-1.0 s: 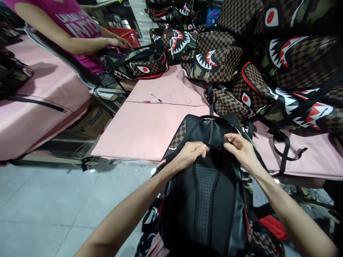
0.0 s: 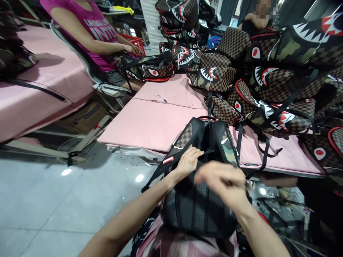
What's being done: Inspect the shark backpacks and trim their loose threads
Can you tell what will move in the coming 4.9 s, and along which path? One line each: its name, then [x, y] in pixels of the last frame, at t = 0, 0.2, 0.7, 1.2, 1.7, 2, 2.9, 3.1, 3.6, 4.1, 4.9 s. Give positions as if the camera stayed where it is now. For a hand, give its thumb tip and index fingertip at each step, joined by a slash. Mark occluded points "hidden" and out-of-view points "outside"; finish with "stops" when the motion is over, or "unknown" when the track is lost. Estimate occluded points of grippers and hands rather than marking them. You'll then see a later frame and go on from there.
checkered camo shark backpack: [199, 180] [198, 179] [203, 173] [201, 173] [203, 175] [203, 174] [203, 175] [202, 175] [203, 173] [203, 162] [203, 167]
small black thread snips: [214, 155] [212, 160] [212, 170] [207, 163] [207, 160] [210, 157] [206, 160] [204, 158] [207, 150] [245, 174] [231, 238]
left hand: [196, 156]/[205, 154] [193, 167]/[203, 164] [192, 176]/[203, 171] [192, 174]/[203, 169] [193, 173]/[204, 169] [198, 164]/[203, 160] [195, 157]/[199, 156] [194, 156]/[198, 156] [196, 155]/[198, 160] [203, 148]/[206, 140] [168, 175]/[172, 166]

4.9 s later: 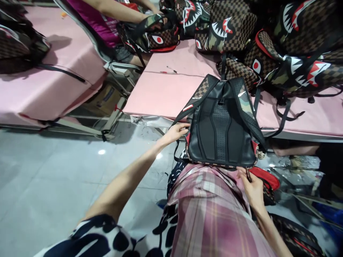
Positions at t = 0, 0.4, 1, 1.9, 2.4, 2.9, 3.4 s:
checkered camo shark backpack: [221, 125] [229, 121] [243, 112] [241, 115] [219, 123] [214, 125] [216, 126]
small black thread snips: [248, 175] [269, 158] [232, 147] [267, 145] [258, 152] [253, 151] [261, 152]
left hand: [190, 131]/[192, 126] [208, 159]/[211, 141] [223, 138]/[230, 129] [218, 145]/[222, 133] [202, 135]/[194, 126] [201, 136]/[200, 138] [202, 132]/[202, 138]
right hand: [240, 171]/[239, 175] [258, 154]/[251, 153] [232, 142]/[230, 138] [268, 148]/[263, 143] [251, 147]/[251, 150] [250, 147]/[250, 151] [256, 146]/[254, 149]

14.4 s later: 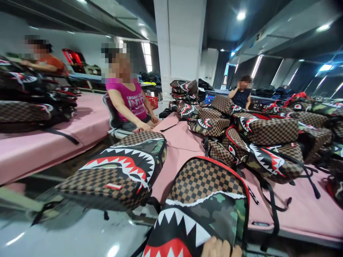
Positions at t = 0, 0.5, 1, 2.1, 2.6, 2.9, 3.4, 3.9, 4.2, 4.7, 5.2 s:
checkered camo shark backpack: hidden [196, 227] [200, 241] [191, 251] [192, 243] outside outside outside outside [190, 246] [187, 252]

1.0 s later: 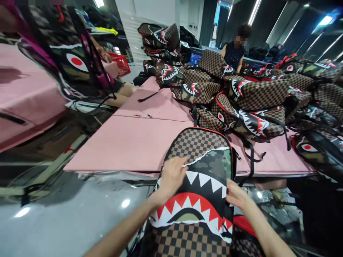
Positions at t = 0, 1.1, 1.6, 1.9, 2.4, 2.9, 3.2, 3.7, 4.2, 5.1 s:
checkered camo shark backpack: [194, 194] [186, 202] [186, 196] [194, 203] [188, 206] [180, 211] [181, 211] [185, 200] [182, 203] [194, 198]
left hand: [185, 166]/[188, 158] [165, 151]/[162, 150] [164, 174]/[162, 171] unknown
right hand: [217, 180]/[212, 180] [223, 180]/[225, 181] [221, 178]/[216, 174] [218, 167]/[220, 168] [218, 167]/[221, 170] unknown

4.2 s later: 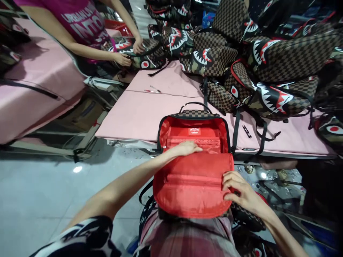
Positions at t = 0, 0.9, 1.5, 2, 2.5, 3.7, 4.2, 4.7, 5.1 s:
checkered camo shark backpack: [194, 166] [204, 164] [197, 159] [195, 153] [198, 150] [204, 164] stops
small black thread snips: [247, 132] [247, 132] [247, 132] [251, 129] [292, 110] [183, 132] [182, 134] stops
left hand: [204, 144]/[201, 149] [198, 146]/[198, 142] [190, 147]/[187, 140] [191, 147]/[186, 140] [190, 147]/[188, 138] [192, 150]/[189, 139] stops
right hand: [227, 194]/[227, 192] [204, 141]/[201, 137] [255, 125]/[250, 126] [251, 134]/[250, 134] [290, 110]/[277, 113] [185, 133]/[187, 132] [184, 134]/[185, 132] stops

